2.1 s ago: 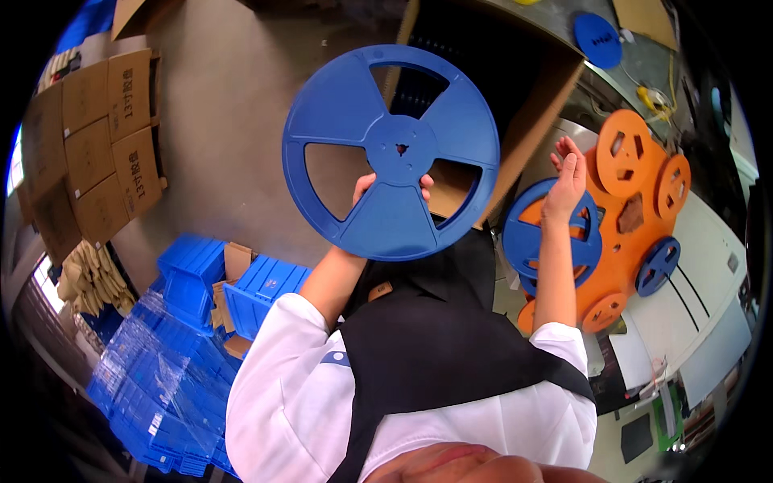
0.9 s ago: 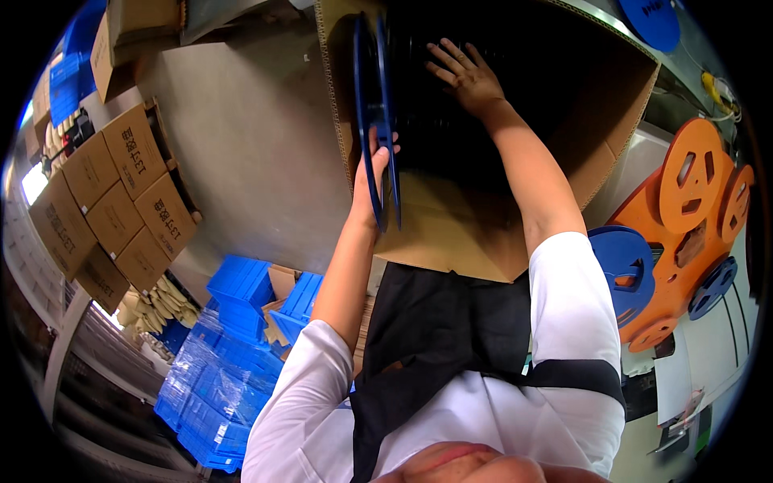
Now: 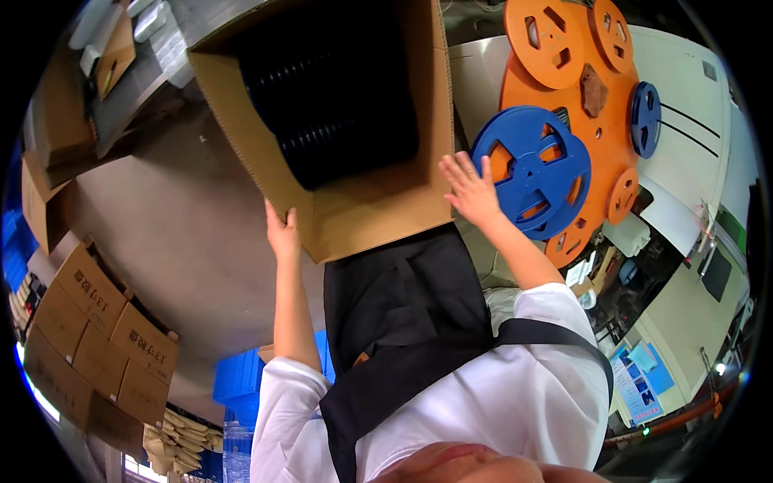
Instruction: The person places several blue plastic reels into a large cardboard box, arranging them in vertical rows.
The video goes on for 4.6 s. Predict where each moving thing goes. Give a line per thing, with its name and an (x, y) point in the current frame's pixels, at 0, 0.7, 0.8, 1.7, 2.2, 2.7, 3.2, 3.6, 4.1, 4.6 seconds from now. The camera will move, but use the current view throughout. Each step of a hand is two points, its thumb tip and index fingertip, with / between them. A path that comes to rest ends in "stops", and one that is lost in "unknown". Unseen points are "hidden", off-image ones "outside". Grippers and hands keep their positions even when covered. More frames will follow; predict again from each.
large cardboard box of reels: (338, 121) (344, 128) (346, 134) (337, 177) (343, 184) (342, 181) (338, 173) stops
left hand: (292, 210)/(267, 194) (287, 201)/(277, 189) (289, 207)/(280, 195) (298, 256)/(290, 240) (302, 278)/(295, 258) (288, 265)/(290, 257) (295, 269)/(287, 254) (294, 269)/(288, 260) stops
right hand: (450, 195)/(444, 165) (436, 143)/(445, 133) (439, 149)/(445, 139) (440, 216)/(447, 211) (440, 257)/(448, 255) (437, 257)/(445, 245) (396, 156)/(399, 138) (399, 142)/(403, 134) (396, 141)/(391, 130) (385, 141)/(381, 139)

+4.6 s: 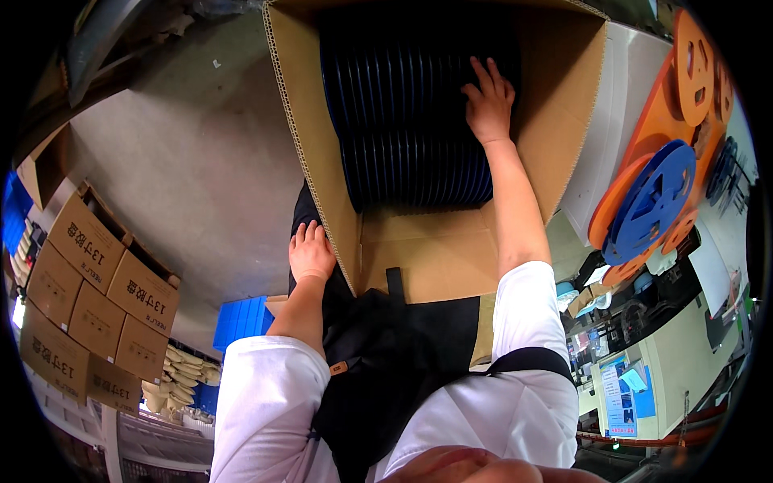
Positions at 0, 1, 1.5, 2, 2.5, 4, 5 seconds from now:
right hand: (471, 97)/(467, 93) (438, 96)/(436, 94) (420, 99)/(419, 94) (406, 96)/(404, 97) (391, 96)/(388, 94) (356, 102)/(361, 97) (420, 111)/(430, 105)

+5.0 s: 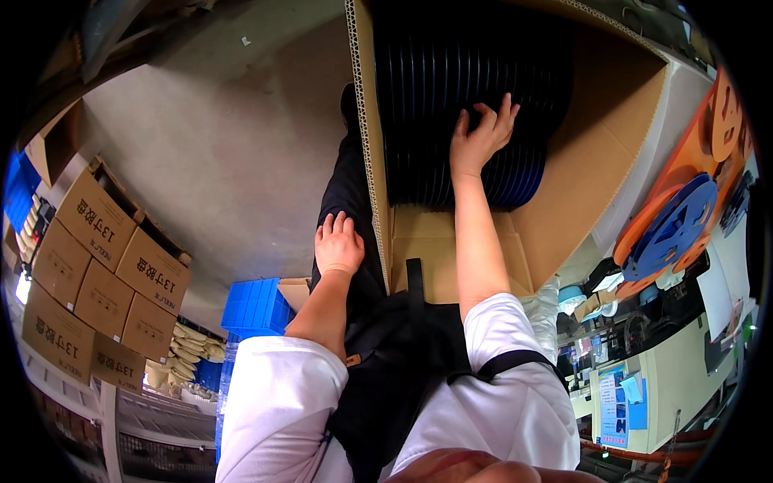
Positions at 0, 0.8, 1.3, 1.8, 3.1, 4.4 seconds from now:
large cardboard box of reels: (481, 138) (481, 138) (481, 138) (465, 130) (467, 150) (499, 160)
left hand: (354, 234)/(348, 220) (353, 231)/(347, 219) (350, 226)/(343, 212) (322, 204)/(320, 190) (373, 103)/(371, 75) (395, 107)/(381, 46)
right hand: (465, 110)/(475, 106) (438, 135)/(454, 118) (466, 176)/(485, 158) (495, 269)/(501, 275) (445, 214)/(472, 191) (519, 168)/(522, 153)

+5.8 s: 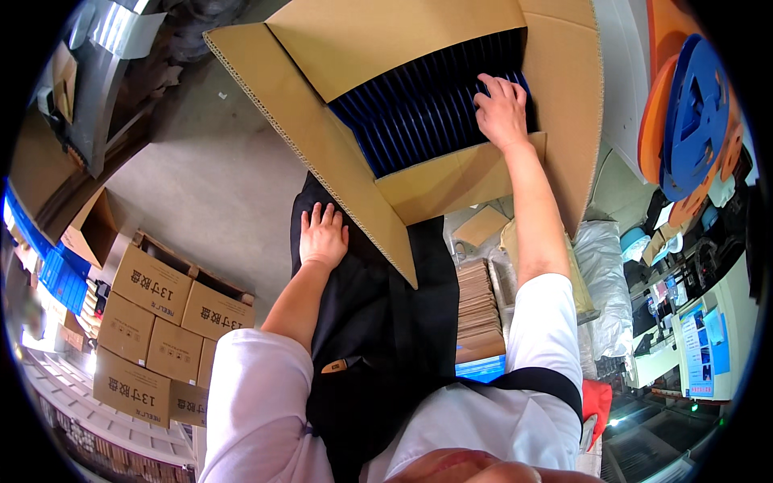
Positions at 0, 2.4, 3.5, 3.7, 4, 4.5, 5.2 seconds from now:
large cardboard box of reels: (429, 109) (429, 109) (429, 109) (429, 109) (429, 109) (429, 109) (462, 72)
right hand: (485, 108)/(481, 102) (431, 128)/(423, 120) (401, 135)/(395, 128) (400, 135)/(389, 132) (386, 143)/(383, 135) (422, 205)/(426, 183) (592, 104)/(599, 88)

